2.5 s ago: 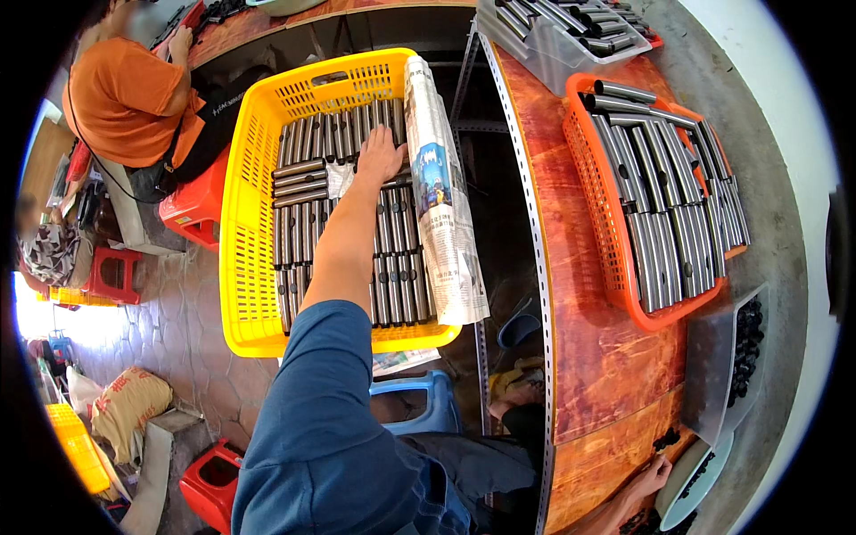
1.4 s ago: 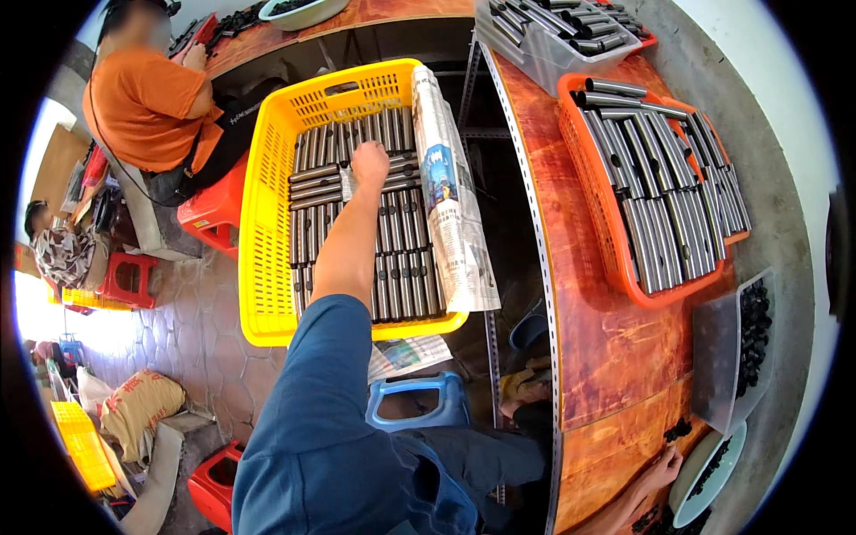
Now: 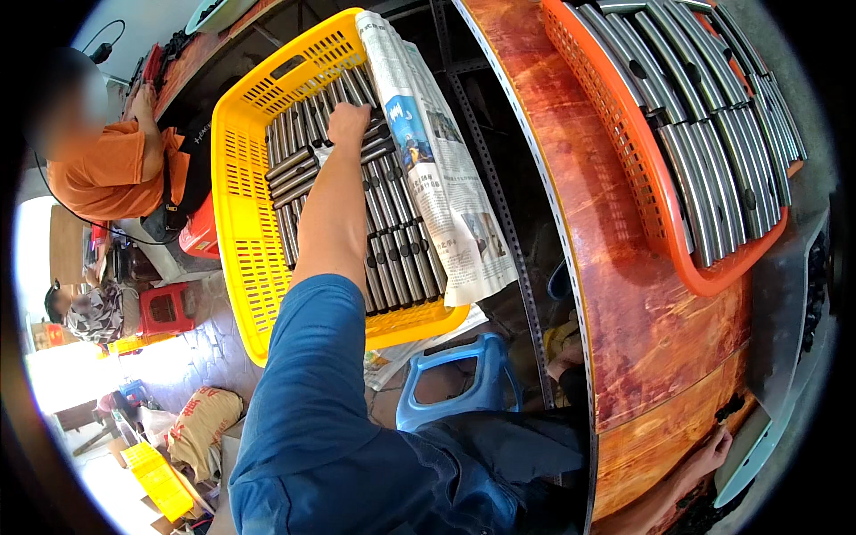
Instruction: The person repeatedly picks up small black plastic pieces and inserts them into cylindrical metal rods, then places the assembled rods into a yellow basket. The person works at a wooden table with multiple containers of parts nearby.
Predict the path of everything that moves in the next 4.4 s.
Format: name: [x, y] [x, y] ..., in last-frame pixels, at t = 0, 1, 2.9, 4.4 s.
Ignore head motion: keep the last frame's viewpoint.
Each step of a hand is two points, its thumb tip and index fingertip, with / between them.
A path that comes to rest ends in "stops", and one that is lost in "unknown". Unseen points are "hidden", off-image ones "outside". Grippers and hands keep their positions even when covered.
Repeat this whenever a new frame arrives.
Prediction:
left hand: [370, 105]/[350, 114] [361, 107]/[350, 114] [328, 154]/[325, 139] [318, 279]/[325, 268]
right hand: [726, 428]/[720, 429] [724, 429]/[716, 431] [727, 417]/[718, 422] [730, 409]/[723, 407]

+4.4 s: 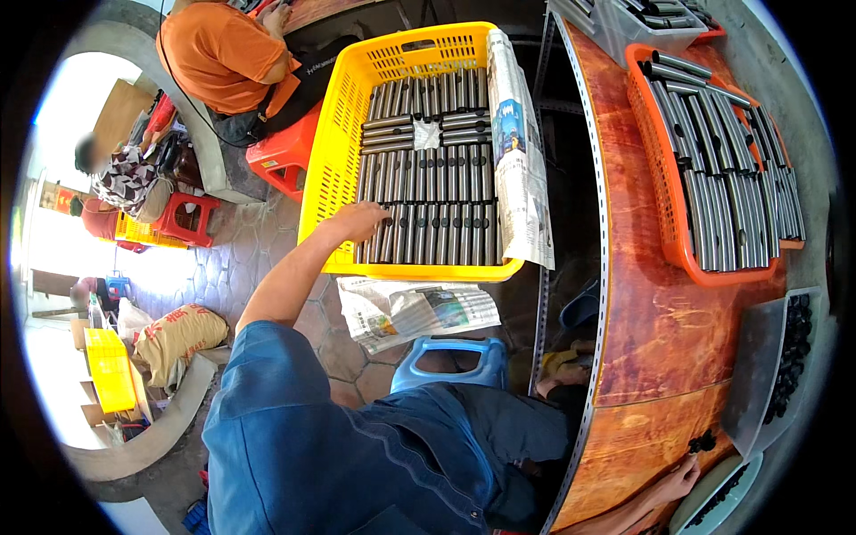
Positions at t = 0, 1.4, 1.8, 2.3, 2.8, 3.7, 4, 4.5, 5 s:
left hand: [376, 225]/[384, 219] [389, 230]/[393, 201] [390, 228]/[392, 199] [390, 228]/[389, 202] [385, 229]/[385, 203] [401, 221]/[382, 203] [394, 223]/[381, 203] [395, 224]/[389, 203] [395, 242]/[411, 201]

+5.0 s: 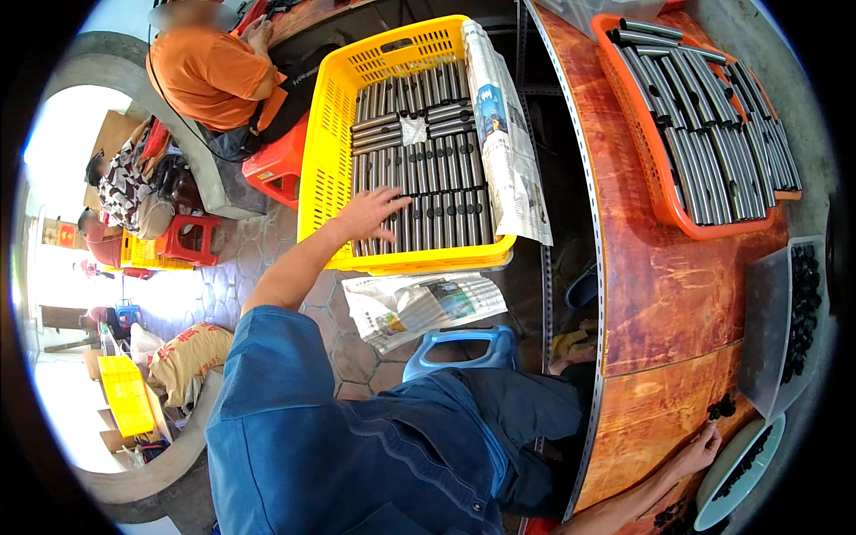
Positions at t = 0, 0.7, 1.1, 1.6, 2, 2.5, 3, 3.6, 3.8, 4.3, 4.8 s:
folded newspaper sheet: [504, 134] [504, 134] [488, 119] [501, 123] [462, 141] [424, 153] stops
left hand: [392, 237]/[404, 196] [524, 163]/[529, 141] [534, 195]/[537, 185] [550, 184]/[549, 181] [457, 130]/[464, 119] [364, 210]/[365, 210] [364, 209]/[367, 206] [482, 186]/[480, 150] [480, 187]/[476, 151] [411, 182]/[395, 159] [401, 210]/[394, 181]

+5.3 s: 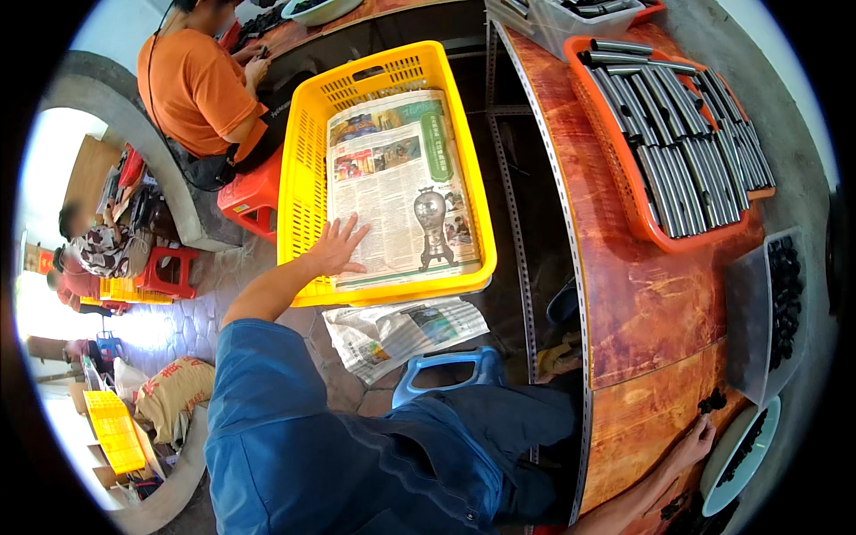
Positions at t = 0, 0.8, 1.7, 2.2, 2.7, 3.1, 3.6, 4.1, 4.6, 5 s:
metal tube with side hole: hidden hidden hidden hidden [738, 359] [687, 409] [690, 412] [698, 404] [697, 411] [691, 434]
long black plastic insert: hidden hidden hidden hidden hidden hidden hidden hidden outside [664, 497]
left hand: [366, 271]/[368, 227] [347, 267]/[351, 240] [675, 393]/[695, 399] [713, 158]/[731, 168] [767, 345]/[774, 329] [719, 386]/[717, 404] [720, 386]/[719, 404] [720, 386]/[723, 397] [718, 395]/[721, 405] [710, 426]/[711, 432]
right hand: [709, 415]/[701, 421] [701, 411]/[696, 414] [699, 409]/[694, 411] [701, 408]/[697, 409] [703, 408]/[699, 407] [714, 425]/[702, 419] [708, 423]/[702, 419] outside outside [657, 503]/[662, 488]

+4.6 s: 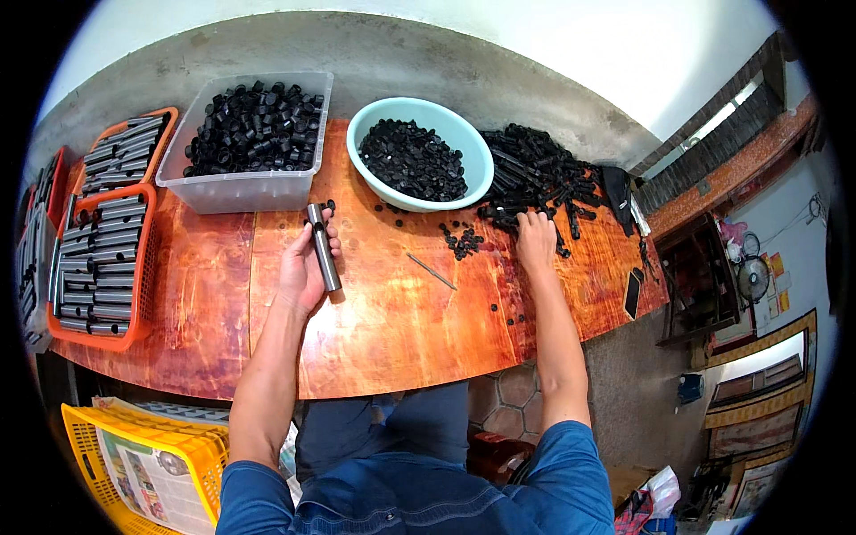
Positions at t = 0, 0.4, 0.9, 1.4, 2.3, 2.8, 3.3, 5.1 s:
metal tube with side hole: [324, 247] [342, 258] [341, 260] [334, 254] [309, 252] [323, 253] [379, 224] [407, 234]
long black plastic insert: [532, 217] [420, 279] [379, 287] [376, 287] [361, 321] [364, 319] [387, 300] [375, 309]
left hand: [308, 222]/[328, 210] [334, 235]/[352, 224] [354, 247]/[355, 233] [328, 230]/[346, 226] [284, 231]/[308, 224] [299, 233]/[327, 228] [393, 283]/[396, 254] [387, 281]/[404, 269]
right hand: [524, 228]/[522, 214] [423, 292]/[411, 281] [380, 299]/[377, 286] [382, 308]/[385, 295] [365, 338]/[368, 321] [364, 330]/[369, 314] [380, 311]/[391, 297] [410, 233]/[403, 231]

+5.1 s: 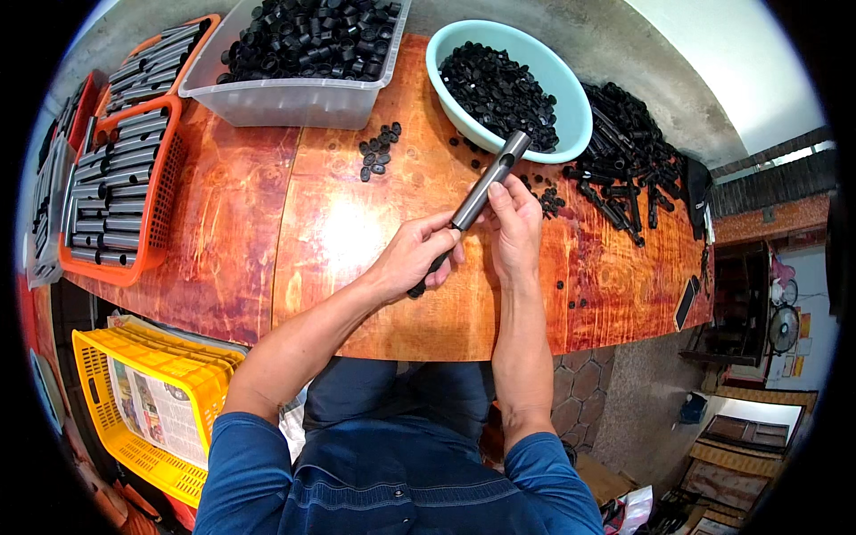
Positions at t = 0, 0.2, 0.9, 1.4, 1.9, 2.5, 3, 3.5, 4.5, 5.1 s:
metal tube with side hole: [490, 181] [489, 181] [466, 177] [359, 187] [384, 212] [403, 213] [414, 215] [412, 220] [411, 223] [418, 243]
long black plastic insert: [433, 262] [433, 262] [421, 268] [412, 264] [396, 293] [430, 269] [444, 269] [442, 272] [438, 277] [436, 301]
left hand: [454, 232]/[476, 220] [456, 232]/[475, 223] [439, 205]/[459, 212] [313, 143]/[358, 143] [341, 157]/[378, 169] [372, 164]/[398, 170] [396, 171]/[404, 167] [401, 176]/[401, 178] [401, 178]/[407, 181] [411, 187]/[422, 201]
right hand: [494, 181]/[485, 176] [493, 181]/[484, 175] [468, 190]/[463, 174] [414, 285]/[405, 274] [401, 318]/[451, 245] [426, 285]/[445, 260] [444, 274]/[454, 265] [442, 275]/[451, 271] [438, 279]/[449, 274] [497, 246]/[459, 235]

